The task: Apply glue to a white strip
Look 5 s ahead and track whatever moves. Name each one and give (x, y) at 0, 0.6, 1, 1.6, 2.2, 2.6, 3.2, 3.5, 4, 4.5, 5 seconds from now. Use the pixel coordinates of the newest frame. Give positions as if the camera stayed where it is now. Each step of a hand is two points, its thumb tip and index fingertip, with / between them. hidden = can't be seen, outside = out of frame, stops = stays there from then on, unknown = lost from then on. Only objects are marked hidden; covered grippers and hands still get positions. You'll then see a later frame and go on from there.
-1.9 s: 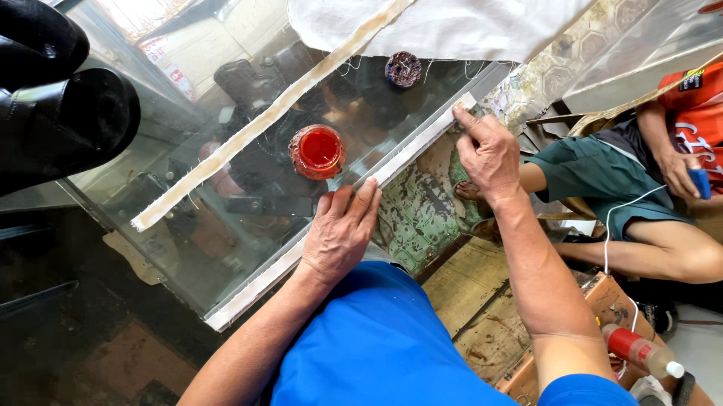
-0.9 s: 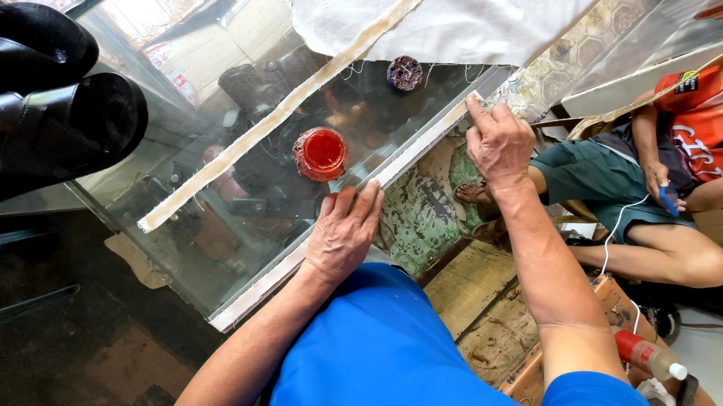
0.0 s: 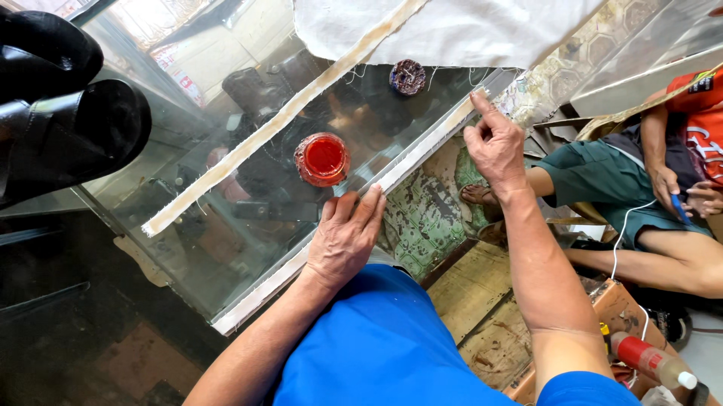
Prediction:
right hand: (474, 127)/(473, 96) (486, 129)/(491, 93) (477, 135)/(480, 100) (385, 147)/(358, 128) (346, 149)/(314, 136) (393, 193)/(366, 193) (450, 172)/(456, 128) (441, 169)/(450, 126) (436, 181)/(434, 142) (440, 174)/(420, 151) (470, 149)/(463, 124)

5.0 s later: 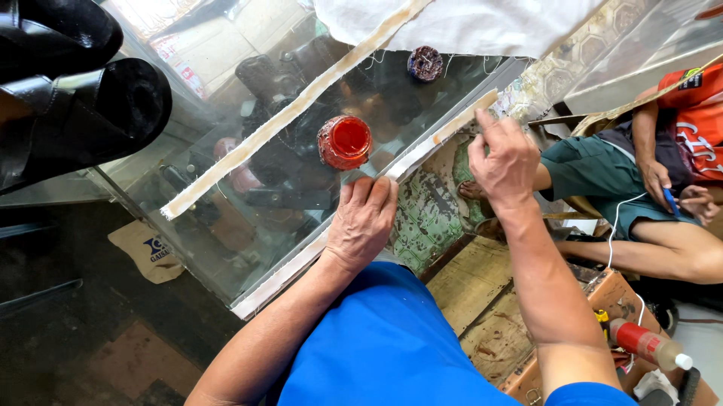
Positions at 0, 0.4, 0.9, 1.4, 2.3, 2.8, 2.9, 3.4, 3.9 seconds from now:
left hand: (383, 194)/(392, 182) (384, 194)/(393, 182) (384, 195)/(392, 182) (383, 194)/(391, 182) (379, 210)/(386, 192) (375, 213)/(387, 197) (374, 213)/(387, 197) (373, 212)/(386, 198) (370, 212)/(381, 199)
right hand: (483, 135)/(476, 110) (443, 167)/(439, 134) (462, 155)/(457, 117) (492, 116)/(494, 79) (378, 162)/(369, 154) (470, 167)/(466, 125) (455, 180)/(458, 136) (424, 193)/(434, 143) (410, 207)/(415, 158)

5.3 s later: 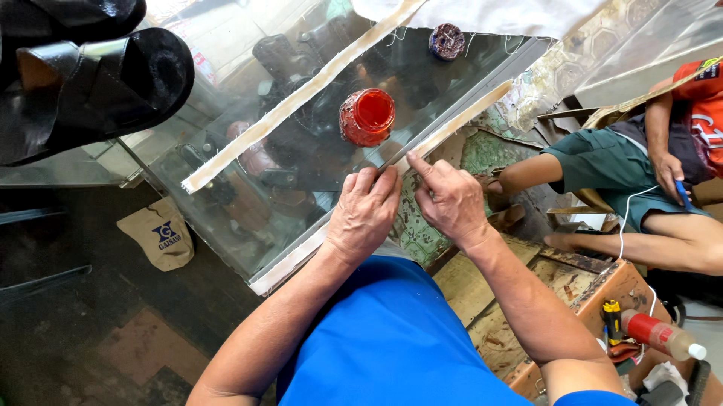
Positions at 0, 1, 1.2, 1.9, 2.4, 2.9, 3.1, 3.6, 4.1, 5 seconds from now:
long white fabric strip: (401, 165) (402, 167) (399, 168) (449, 121) (462, 115) (402, 168) (397, 173) (406, 161) stops
left hand: (389, 187)/(399, 177) (390, 185)/(398, 174) (390, 184)/(400, 174) (436, 143)/(448, 122) (444, 147)/(456, 127) (388, 198)/(398, 178) (383, 210)/(397, 192) (384, 195)/(399, 183) (381, 197)/(401, 184) (383, 191)/(400, 180)
right hand: (423, 184)/(406, 155) (527, 87)/(566, 59) (519, 94)/(554, 59) (584, 15)/outside (627, 5)/outside (408, 125)/(374, 101) (404, 126)/(376, 109) (407, 121)/(389, 95) (519, 105)/(528, 62) (464, 143)/(471, 99)

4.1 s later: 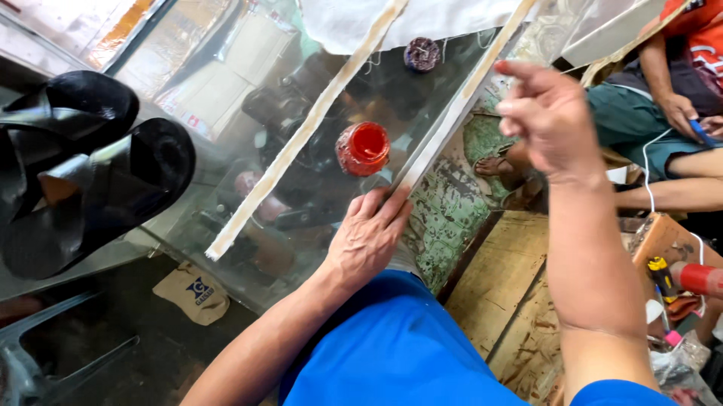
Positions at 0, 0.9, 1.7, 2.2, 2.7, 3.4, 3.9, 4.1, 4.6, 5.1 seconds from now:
long white fabric strip: (408, 183) (407, 183) (410, 176) (411, 177) (408, 179) (408, 182) (406, 182) (406, 184) (400, 187) (385, 213)
left hand: (394, 221)/(410, 205) (394, 215)/(408, 201) (395, 212)/(410, 192) (394, 213)/(409, 194) (393, 215)/(406, 196) (393, 216)/(404, 198) (390, 215)/(403, 199) (389, 216)/(400, 201) (391, 215)/(396, 201) (367, 239)/(372, 234)
right hand: (506, 104)/(503, 62) (461, 145)/(456, 102) (464, 155)/(444, 122) (454, 159)/(434, 142) (469, 143)/(450, 123) (447, 166)/(426, 147) (466, 140)/(446, 120) (473, 132)/(455, 109) (503, 66)/(490, 38) (388, 148)/(362, 139)

